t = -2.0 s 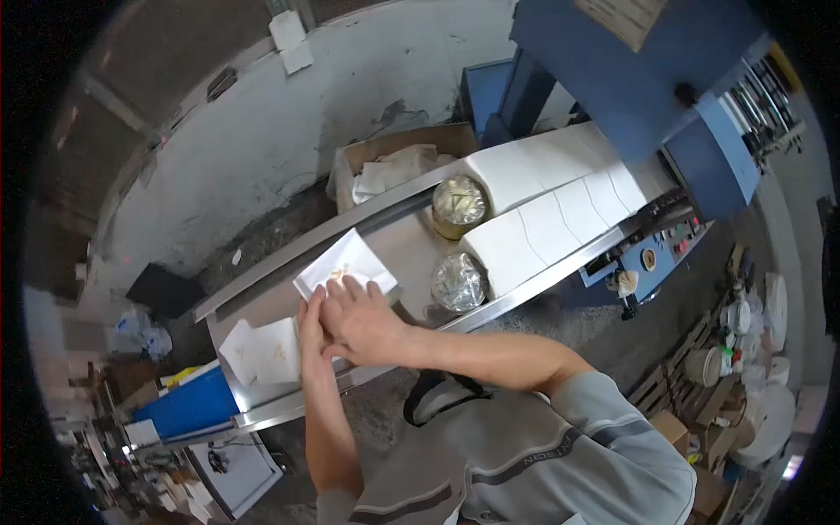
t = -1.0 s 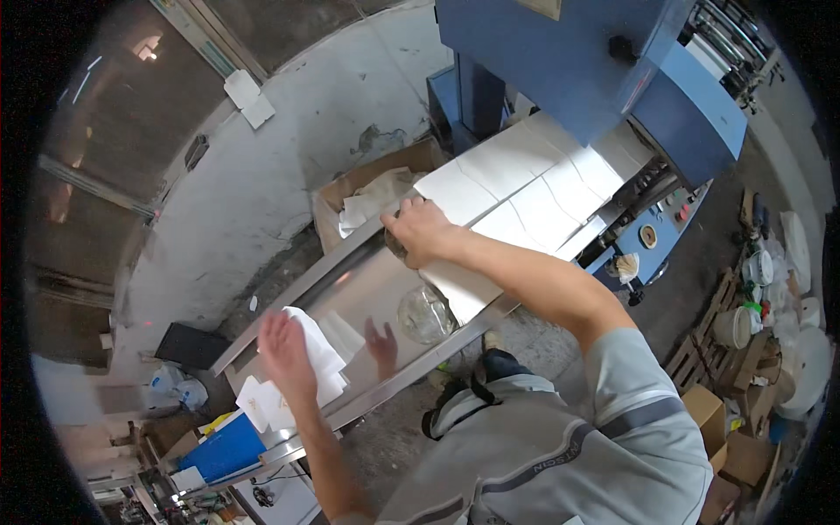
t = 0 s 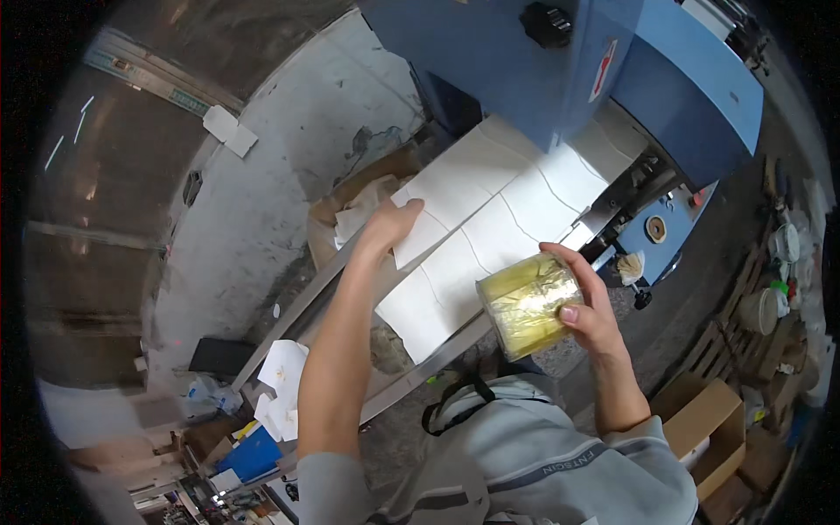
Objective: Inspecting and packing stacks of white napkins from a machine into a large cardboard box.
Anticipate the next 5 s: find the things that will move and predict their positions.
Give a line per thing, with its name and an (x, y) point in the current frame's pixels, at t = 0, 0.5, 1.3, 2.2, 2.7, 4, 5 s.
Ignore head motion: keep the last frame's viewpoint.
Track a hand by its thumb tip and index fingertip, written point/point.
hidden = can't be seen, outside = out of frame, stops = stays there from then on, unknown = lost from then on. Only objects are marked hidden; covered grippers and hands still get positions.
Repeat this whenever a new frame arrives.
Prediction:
yellow tape-wrapped cylindrical weight: (529, 306) (517, 305) (504, 316) (462, 325) (477, 303) (332, 332) (322, 335)
long stack of white napkins: (472, 171) (472, 171) (472, 171) (472, 171) (472, 171) (472, 171) (438, 203)
small stack of white napkins with gold logo: (415, 228) (414, 232) (409, 238) (395, 254) (362, 285) (288, 370) (288, 370)
left hand: (427, 203)/(389, 198) (413, 209)/(381, 198) (410, 215)/(388, 209) (366, 267)/(361, 237) (332, 302)/(327, 277) (296, 313)/(293, 298) (397, 246)/(396, 241)
right hand: (571, 310)/(550, 247) (550, 313)/(535, 249) (536, 324)/(524, 259) (503, 330)/(483, 263) (517, 311)/(497, 249) (363, 350)/(335, 315) (484, 175)/(501, 160)

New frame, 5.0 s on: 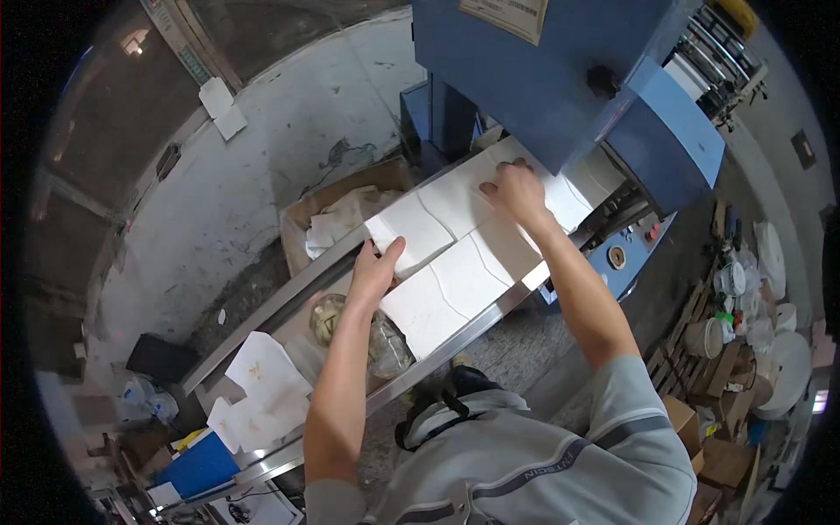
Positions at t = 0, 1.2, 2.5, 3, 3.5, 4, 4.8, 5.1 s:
long stack of white napkins: (440, 210) (405, 228) (410, 227) (402, 233) (386, 220) (322, 229) (341, 228) (549, 291)
left hand: (405, 242)/(396, 240) (378, 248)/(364, 245) (393, 236)/(379, 234) (391, 247)/(379, 233) (344, 246)/(341, 241) (262, 305)/(279, 264) (246, 320)/(275, 280) (433, 362)/(453, 299)
right hand: (489, 189)/(504, 178) (452, 205)/(471, 178) (456, 213)/(487, 189) (446, 223)/(461, 184) (425, 241)/(455, 164) (360, 335)/(323, 263) (438, 426)/(515, 336) (578, 524)/(684, 512)

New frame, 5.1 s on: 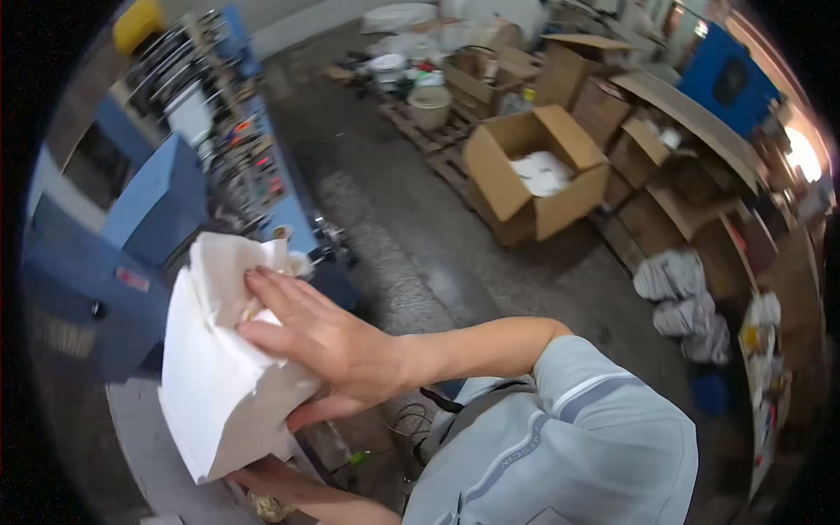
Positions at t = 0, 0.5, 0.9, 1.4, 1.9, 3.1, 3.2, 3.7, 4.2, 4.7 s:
long stack of white napkins: (230, 361) (531, 232) (575, 207) (562, 169) (557, 160) (586, 163) (583, 168) (572, 186) (578, 194) (571, 205)
left hand: (216, 467)/(212, 436) (481, 285)/(431, 260) (556, 223)/(518, 217) (550, 172)/(533, 174) (552, 157)/(537, 160) (579, 164)/(569, 171) (578, 168)/(566, 175) (574, 184)/(556, 184) (575, 196)/(572, 190) (572, 200)/(570, 193)
right hand: (309, 425)/(251, 324) (585, 281)/(615, 205) (614, 231)/(622, 193) (588, 178)/(594, 159) (578, 164)/(579, 157) (599, 160)/(602, 151) (597, 164)/(599, 156) (581, 184)/(582, 180) (586, 192)/(589, 187) (586, 203)/(588, 194)

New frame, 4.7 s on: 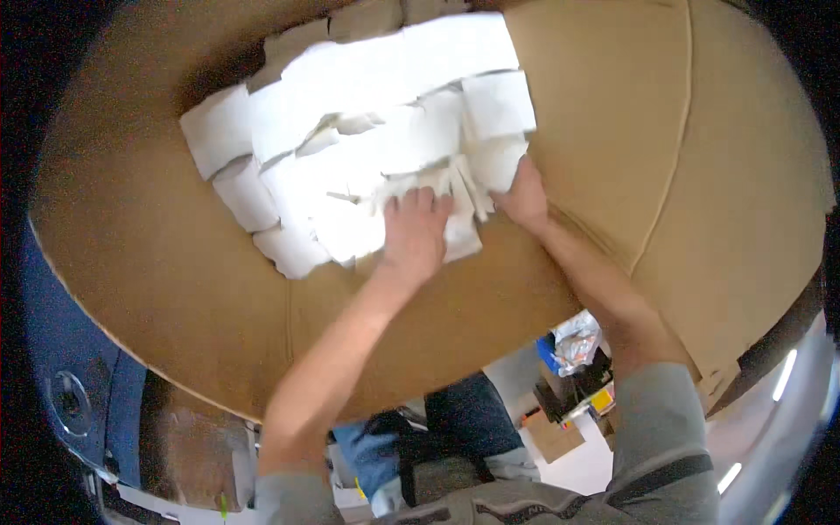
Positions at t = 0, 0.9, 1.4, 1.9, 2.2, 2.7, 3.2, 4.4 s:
long stack of white napkins: (449, 207) (423, 221) (368, 264) (337, 254) (359, 307) stops
left hand: (445, 235)/(454, 204) (408, 215)/(364, 215) (337, 285)/(313, 280) (331, 279)/(320, 272) (311, 473)/(308, 458) (251, 500)/(251, 490) outside outside
right hand: (502, 186)/(523, 162) (449, 194)/(477, 181) (363, 274)/(389, 248) (368, 296)/(371, 258) (366, 314)/(370, 277) (209, 467)/(204, 444) (213, 518)/(203, 507) outside

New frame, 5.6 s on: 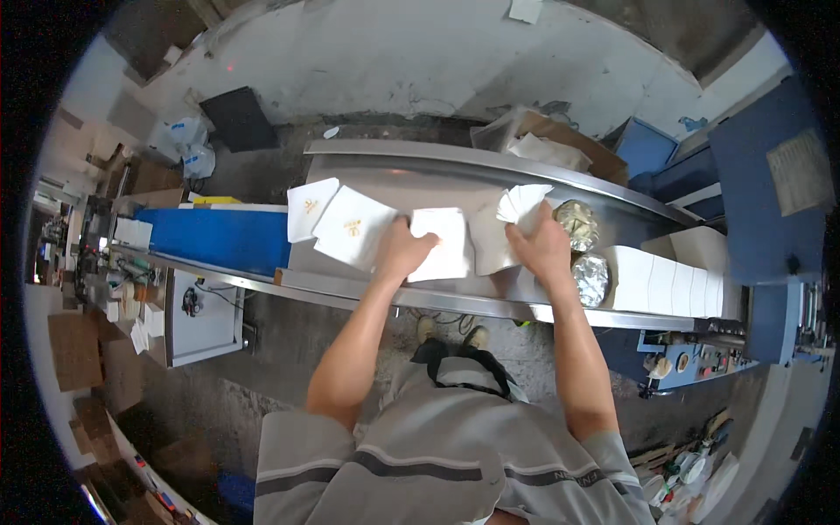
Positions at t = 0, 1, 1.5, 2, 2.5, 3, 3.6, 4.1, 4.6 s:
small stack of white napkins with gold logo: (440, 244) (534, 387) outside outside hidden hidden hidden hidden hidden
small stack of white napkins with gold logo: (509, 226) (556, 339) (561, 524) outside outside outside outside (579, 508) (573, 506)
left hand: (440, 237)/(423, 224) (519, 331)/(527, 309) (553, 517)/(564, 499) outside (545, 523)/(538, 513) (519, 523)/(510, 515) (511, 524)/(503, 519) (496, 515)/(490, 510) (498, 512)/(492, 507)
right hand: (515, 227)/(544, 209) (579, 370)/(580, 337) outside/(564, 524) outside outside outside outside (575, 516)/(578, 513) (569, 513)/(570, 510)

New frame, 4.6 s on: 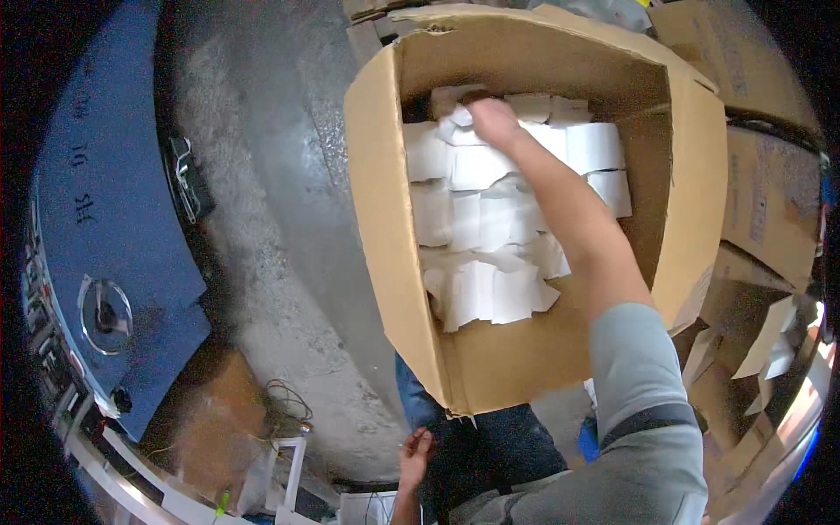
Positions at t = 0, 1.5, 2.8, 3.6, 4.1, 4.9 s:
small stack of white napkins with gold logo: (458, 118) (434, 111) hidden hidden hidden hidden
left hand: (431, 434)/(429, 430) (422, 436)/(425, 433) outside (117, 494)/(121, 486) unknown
right hand: (484, 119)/(477, 114) (458, 115)/(465, 117) outside outside outside outside

